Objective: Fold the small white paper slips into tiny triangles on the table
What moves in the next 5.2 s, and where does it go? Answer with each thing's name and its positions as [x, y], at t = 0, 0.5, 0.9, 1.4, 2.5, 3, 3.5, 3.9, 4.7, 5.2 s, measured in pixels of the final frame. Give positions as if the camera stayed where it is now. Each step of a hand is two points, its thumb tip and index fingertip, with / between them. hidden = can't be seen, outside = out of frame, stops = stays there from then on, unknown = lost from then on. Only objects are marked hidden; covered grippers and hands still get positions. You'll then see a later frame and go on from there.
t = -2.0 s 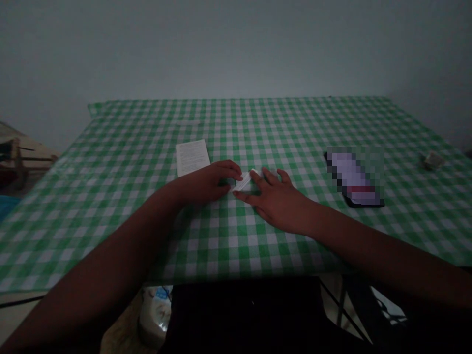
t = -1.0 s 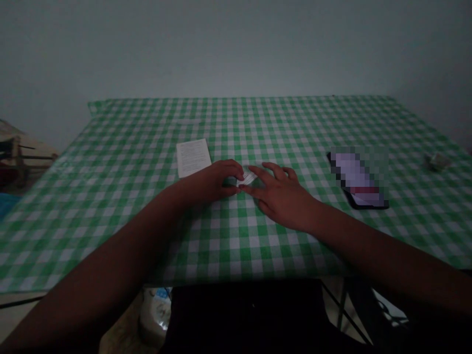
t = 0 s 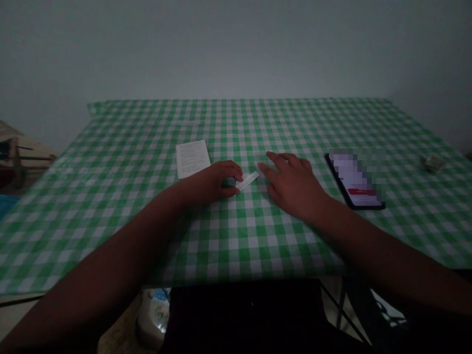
left hand: [236, 191]/[243, 184] [236, 191]/[244, 184] [236, 191]/[249, 178] [237, 192]/[251, 179] [240, 189]/[249, 172] [239, 187]/[248, 179] [236, 186]/[241, 185] stops
right hand: [269, 184]/[259, 167] [268, 187]/[259, 176] [260, 190]/[253, 176] [259, 188]/[250, 176] [259, 185]/[249, 169] [257, 185]/[256, 183] stops

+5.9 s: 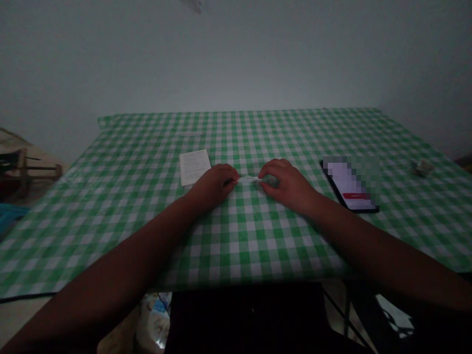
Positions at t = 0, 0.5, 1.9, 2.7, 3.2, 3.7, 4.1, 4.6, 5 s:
small folded white paper slip: [248, 180] [248, 178] [248, 179] [248, 175] [249, 171] [249, 170] [252, 165] [249, 167] [250, 170]
left hand: [236, 183]/[239, 183] [236, 182]/[238, 183] [238, 183]/[239, 183] [238, 178]/[239, 178] [238, 177]/[235, 173] [237, 176]/[235, 177] [239, 176]/[238, 173] [238, 175]/[236, 175] [235, 176]/[237, 171]
right hand: [261, 184]/[258, 181] [260, 183]/[258, 180] [259, 181]/[257, 182] [260, 177]/[257, 181] [261, 176]/[261, 169] [259, 173]/[263, 173] [264, 170]/[267, 168] [262, 170]/[263, 167] [261, 176]/[262, 169]

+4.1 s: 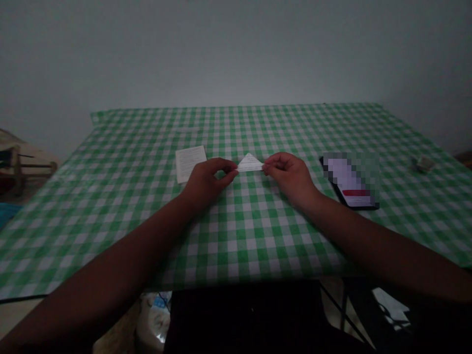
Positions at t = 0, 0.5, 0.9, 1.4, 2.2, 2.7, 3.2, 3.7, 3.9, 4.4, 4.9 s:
small folded white paper slip: [250, 163] [247, 165] [247, 168] [251, 172] [249, 178] [249, 179] [250, 178] [250, 179] [250, 179] [250, 183] [249, 178]
left hand: [236, 174]/[236, 171] [235, 173]/[234, 173] [233, 175]/[235, 169] [235, 177]/[240, 174] [237, 182]/[240, 184] [236, 185]/[237, 186] [238, 184]/[240, 185] [240, 186]/[241, 189] [239, 185]/[238, 189] stops
right hand: [262, 168]/[265, 166] [260, 168]/[261, 165] [259, 174]/[260, 168] [261, 178]/[261, 179] [259, 182]/[262, 183] [259, 182]/[262, 184] [261, 184]/[260, 188] [260, 184]/[264, 187] [259, 184]/[263, 187] [260, 185]/[264, 187] [258, 180]/[262, 180]

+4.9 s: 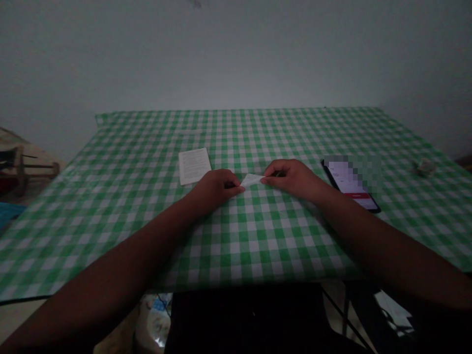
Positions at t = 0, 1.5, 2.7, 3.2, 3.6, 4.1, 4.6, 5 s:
left hand: [243, 189]/[239, 192] [254, 195]/[254, 174] [253, 194]/[252, 181] [255, 194]/[250, 180] [256, 194]/[250, 181] [255, 193]/[252, 180] [251, 188]/[251, 178] [248, 184]/[251, 180]
right hand: [261, 182]/[265, 182] [254, 192]/[251, 176] [255, 189]/[250, 181] [257, 189]/[248, 177] [256, 187]/[248, 177] [257, 184]/[254, 177] stops

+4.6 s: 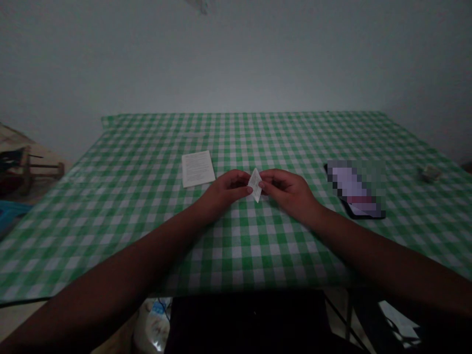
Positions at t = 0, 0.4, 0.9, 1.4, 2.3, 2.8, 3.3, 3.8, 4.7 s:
small folded white paper slip: [255, 185] [255, 185] [254, 185] [255, 185] [256, 184] [259, 185] [260, 184] [261, 192] [253, 197]
left hand: [254, 192]/[254, 182] [251, 188]/[253, 184] [249, 188]/[252, 181] [253, 190]/[257, 180] [252, 188]/[256, 184] [253, 188]/[258, 187] [254, 198]/[255, 175] [255, 195]/[257, 188] [245, 189]/[244, 192]
right hand: [260, 186]/[256, 178] [260, 185]/[257, 178] [260, 184]/[257, 176] [260, 187]/[256, 178] [254, 209]/[252, 171] [257, 201]/[254, 183] [256, 195]/[258, 189] [253, 199]/[257, 197] [258, 189]/[256, 193]

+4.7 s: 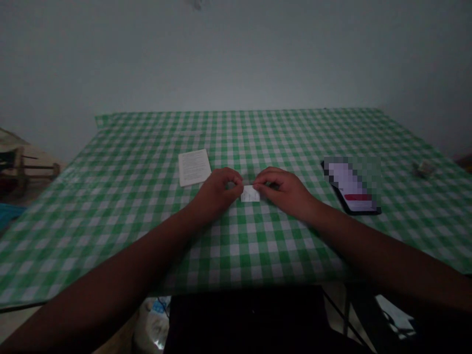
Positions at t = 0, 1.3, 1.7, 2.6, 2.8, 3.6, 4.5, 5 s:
left hand: [242, 186]/[242, 189] [243, 195]/[248, 196] [238, 198]/[248, 196] [242, 199]/[249, 196] [246, 199]/[248, 196] [245, 199]/[249, 195] [248, 198]/[248, 196] [243, 201]/[248, 197]
right hand: [255, 186]/[254, 190] [254, 197]/[250, 201] [254, 200]/[248, 198] [256, 200]/[249, 198] [253, 194]/[250, 196] [257, 205]/[246, 191] [254, 196]/[252, 191] [256, 191]/[253, 193]

